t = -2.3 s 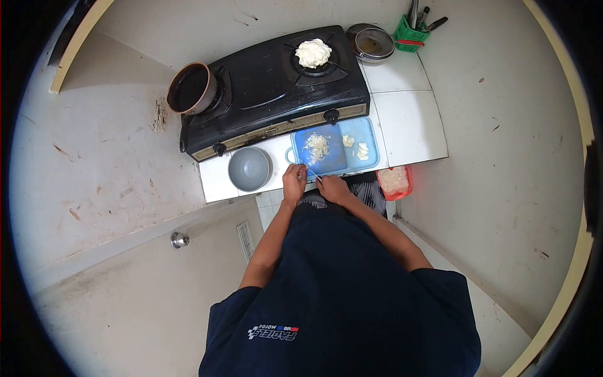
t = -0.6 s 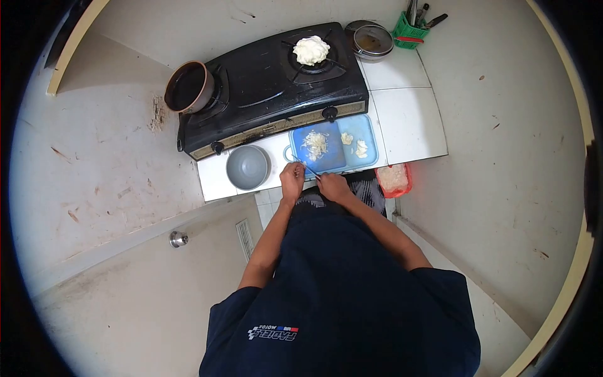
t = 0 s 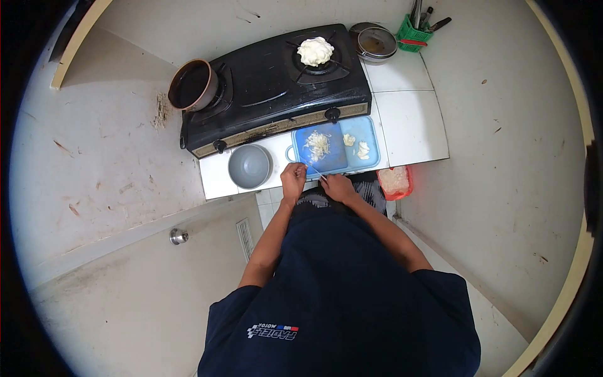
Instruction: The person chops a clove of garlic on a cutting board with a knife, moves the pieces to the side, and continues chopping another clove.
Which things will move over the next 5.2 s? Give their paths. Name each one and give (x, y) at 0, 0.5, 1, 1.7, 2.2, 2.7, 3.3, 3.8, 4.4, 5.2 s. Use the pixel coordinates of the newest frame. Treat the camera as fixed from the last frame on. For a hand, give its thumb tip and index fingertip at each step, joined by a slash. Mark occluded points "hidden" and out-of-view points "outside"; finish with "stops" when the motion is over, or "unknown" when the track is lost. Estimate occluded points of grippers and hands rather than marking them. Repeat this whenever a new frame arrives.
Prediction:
kitchen knife with dark red handle: (318, 172) (315, 174) (315, 172) (317, 174) (316, 175) (319, 172) (317, 174) (314, 175) (322, 166) (334, 156)
left hand: (304, 167)/(303, 166) (303, 168)/(302, 166) (303, 168)/(302, 167) (303, 167)/(303, 167) (302, 168)/(302, 167) (303, 168)/(303, 168) (303, 167)/(303, 167) (302, 168)/(302, 167) (303, 167)/(303, 164) (310, 163)/(317, 142)
right hand: (321, 181)/(330, 183) (317, 182)/(326, 183) (319, 181)/(328, 183) (318, 182)/(326, 184) (318, 182)/(326, 184) (321, 181)/(328, 183) (317, 182)/(324, 184) (317, 182)/(325, 183) (325, 173)/(335, 176) (345, 168)/(349, 165)

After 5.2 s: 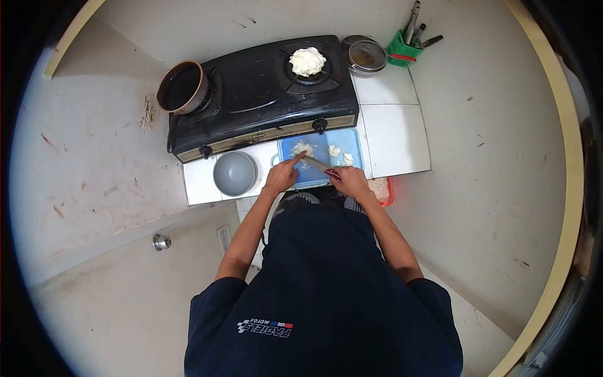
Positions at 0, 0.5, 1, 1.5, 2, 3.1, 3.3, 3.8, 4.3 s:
kitchen knife with dark red handle: (320, 166) (361, 174) (373, 181) (376, 172) (324, 163) (302, 180) stops
large white garlic piece: (348, 159) (348, 159) (350, 163) (342, 158) (305, 175) (293, 172) (293, 172) (292, 172) (286, 179)
left hand: (297, 172)/(305, 152) (325, 156)/(330, 141) (350, 170)/(357, 157) (346, 163)/(341, 153) (301, 177)/(297, 172) (291, 175)/(285, 175) (291, 175)/(284, 175) (290, 175)/(283, 175) (285, 178)/(280, 177)
right hand: (331, 178)/(335, 175) (360, 188)/(364, 191) (371, 189)/(373, 196) (373, 181)/(372, 189) (329, 180)/(332, 186) (304, 189)/(313, 186) (308, 191)/(317, 190) (308, 192)/(317, 192) (314, 194)/(321, 194)

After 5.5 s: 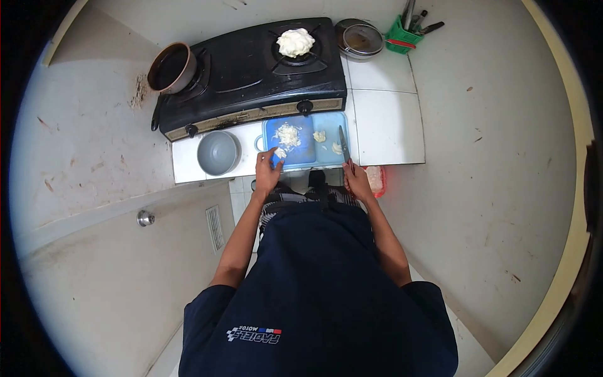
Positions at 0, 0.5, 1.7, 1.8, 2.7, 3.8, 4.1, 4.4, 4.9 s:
kitchen knife with dark red handle: (344, 147) (325, 143) (327, 139) (326, 137) (323, 142) (318, 142) (317, 143) (317, 143) (305, 146)
left hand: (281, 162)/(276, 148) (274, 159)/(270, 154) (270, 152)/(272, 147) (269, 152)/(271, 147) (279, 163)/(274, 155) (279, 154)/(277, 146) (280, 156)/(278, 149) (274, 155)/(273, 147) (277, 160)/(275, 150)
right hand: (343, 164)/(343, 174) (327, 161)/(330, 171) (330, 156)/(333, 165) (330, 156)/(332, 164) (327, 159)/(332, 168) (323, 160)/(329, 168) unknown

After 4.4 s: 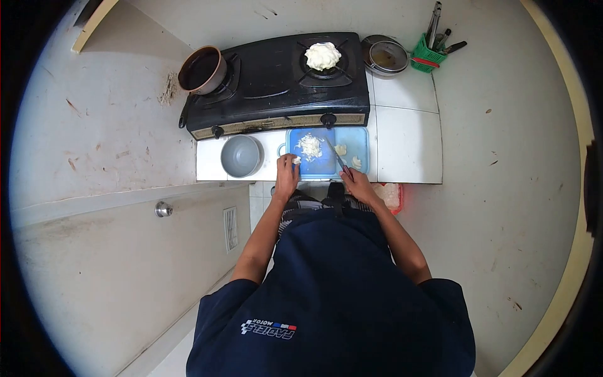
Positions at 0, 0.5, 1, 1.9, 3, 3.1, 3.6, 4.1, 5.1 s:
kitchen knife with dark red handle: (337, 156) (326, 158) (325, 162) (312, 166) stops
left hand: (295, 164)/(295, 156) (298, 169)/(297, 159) (305, 172)/(303, 163) (296, 164)/(295, 159) stops
right hand: (341, 172)/(346, 181) (330, 174)/(337, 178) (330, 178)/(337, 183) (319, 181)/(327, 182) (316, 182)/(325, 182) (317, 182)/(326, 183) (313, 181)/(322, 181) stops

